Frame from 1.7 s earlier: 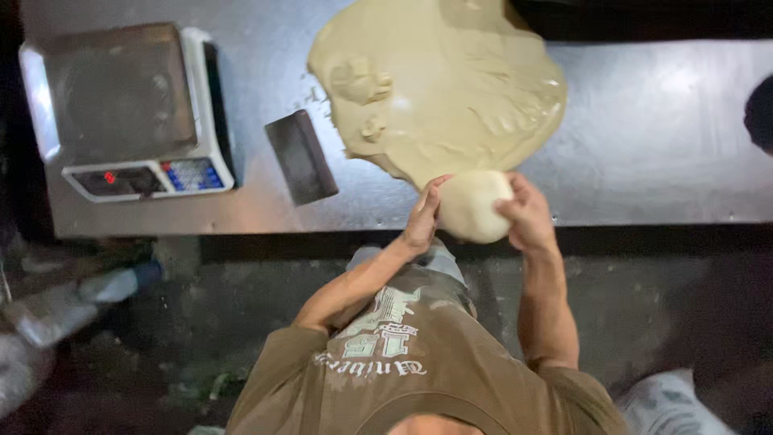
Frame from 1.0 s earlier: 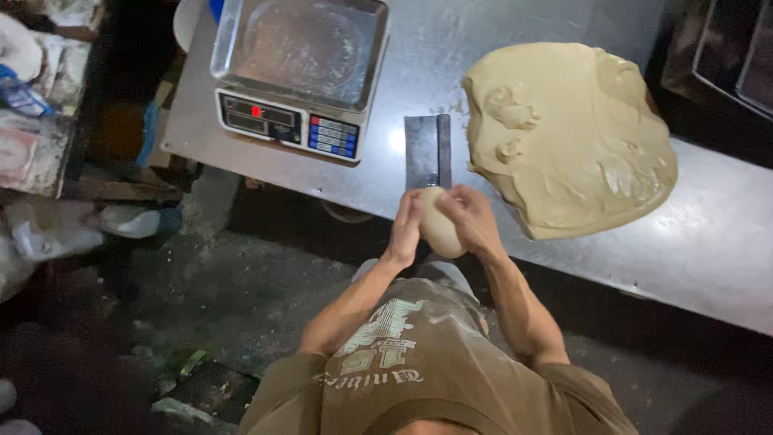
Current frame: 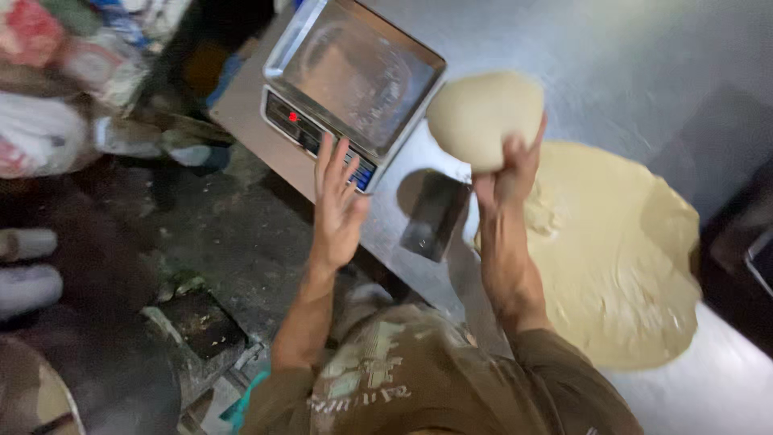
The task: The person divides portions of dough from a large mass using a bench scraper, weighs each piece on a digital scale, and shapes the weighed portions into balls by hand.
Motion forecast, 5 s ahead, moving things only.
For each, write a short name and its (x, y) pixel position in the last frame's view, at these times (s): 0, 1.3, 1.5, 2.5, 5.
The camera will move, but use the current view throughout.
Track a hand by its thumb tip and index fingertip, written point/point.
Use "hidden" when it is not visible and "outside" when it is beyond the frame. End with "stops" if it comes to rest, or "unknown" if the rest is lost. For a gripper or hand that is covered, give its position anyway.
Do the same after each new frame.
metal bench scraper: (435, 215) (550, 357) (563, 382) (500, 224) (442, 300)
left hand: (366, 205)/(345, 147) (528, 261)/(585, 234) (538, 206)/(572, 178) (404, 253)/(376, 193) unknown
right hand: (507, 137)/(529, 105) (533, 382)/(545, 373) (538, 397)/(552, 395) (509, 226)/(533, 214) (467, 306)/(491, 299)

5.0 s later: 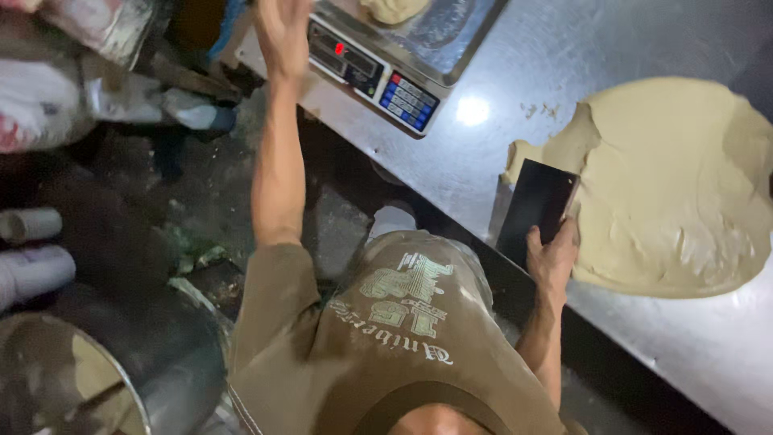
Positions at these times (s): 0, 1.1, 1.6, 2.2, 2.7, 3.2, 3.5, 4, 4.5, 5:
metal bench scraper: (537, 211) (525, 170) (492, 134) (466, 12) outside outside (653, 131) (658, 215) (543, 140) (521, 143)
portion of dough: (394, 8) (394, 8) outside outside outside outside stops
right hand: (536, 227)/(561, 216) (523, 184)/(565, 139) (485, 153)/(539, 126) (467, 29)/(523, 12) outside outside (638, 149)/(706, 168) (645, 234)/(714, 244) (543, 159)/(597, 134) (521, 155)/(573, 136)

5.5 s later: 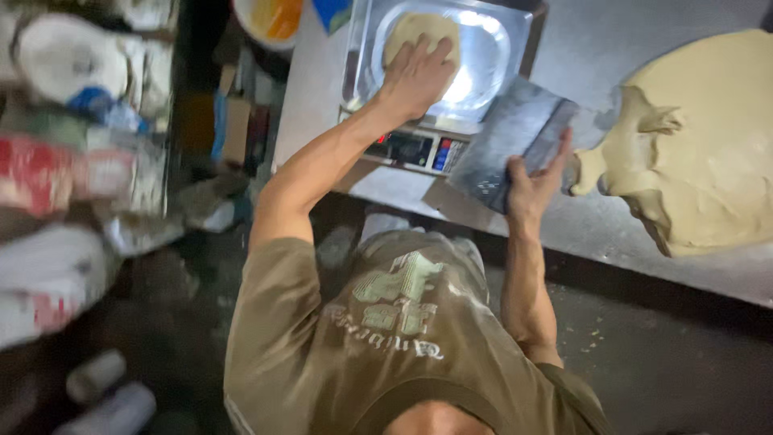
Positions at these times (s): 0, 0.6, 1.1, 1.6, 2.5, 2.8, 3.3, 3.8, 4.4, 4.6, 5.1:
metal bench scraper: (515, 143) (461, 78) (595, 93) (688, 214) (540, 178) (551, 167) (470, 99) (518, 44) (708, 213) (687, 213) (607, 179)
portion of dough: (420, 43) (455, 24) (424, 57) (424, 57) (424, 57) (424, 57) (431, 37) (423, 77) stops
left hand: (431, 86)/(444, 72) (461, 24)/(468, 12) (519, 119)/(516, 63) (531, 252)/(549, 222) (446, 152)/(446, 147) (397, 100)/(394, 90) (413, 61)/(413, 55) (367, 113)/(327, 68) (518, 233)/(531, 203) (506, 233)/(513, 212) (486, 236)/(484, 216)
right hand: (513, 161)/(569, 127) (459, 92)/(515, 54) (588, 114)/(655, 81) (680, 229)/(749, 214) (545, 185)/(587, 154) (552, 179)/(599, 152) (480, 127)/(526, 73) (510, 74)/(573, 21) (698, 232)/outside (682, 228)/(757, 205) (609, 189)/(663, 150)

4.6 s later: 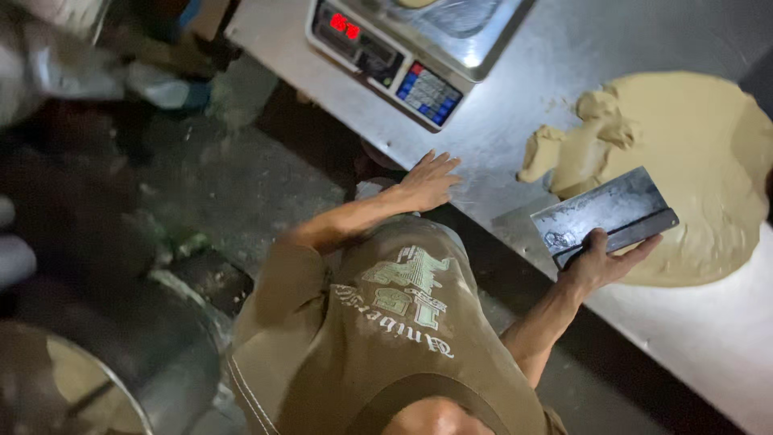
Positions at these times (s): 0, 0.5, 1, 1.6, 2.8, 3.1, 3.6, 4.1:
metal bench scraper: (603, 217) (548, 157) (550, 181) (550, 218) (516, 211) (525, 182) (485, 138) (480, 138)
left hand: (446, 200)/(459, 182) (427, 195)/(432, 177) (431, 138)/(435, 131) (514, 124)/(531, 119) unknown
right hand: (595, 232)/(660, 229) (547, 174)/(602, 150) (543, 197)/(603, 188) (538, 234)/(603, 229) (509, 225)/(557, 200) (516, 196)/(563, 169) (495, 148)/(523, 126) (404, 30)/outside

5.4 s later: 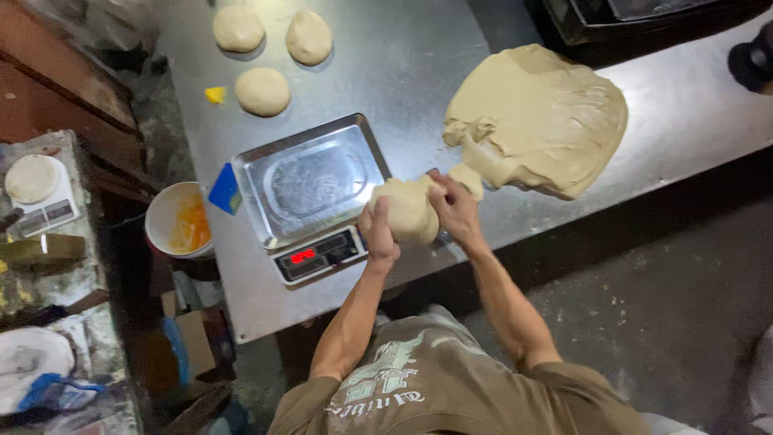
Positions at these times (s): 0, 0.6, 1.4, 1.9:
portion of dough: (406, 210) (486, 265) (483, 276) (433, 273)
left hand: (382, 200)/(389, 191) (470, 253)/(451, 224) (423, 257)/(406, 235) (404, 251)/(423, 243)
right hand: (431, 190)/(432, 168) (492, 216)/(473, 232) (508, 244)/(482, 244) (477, 264)/(479, 239)

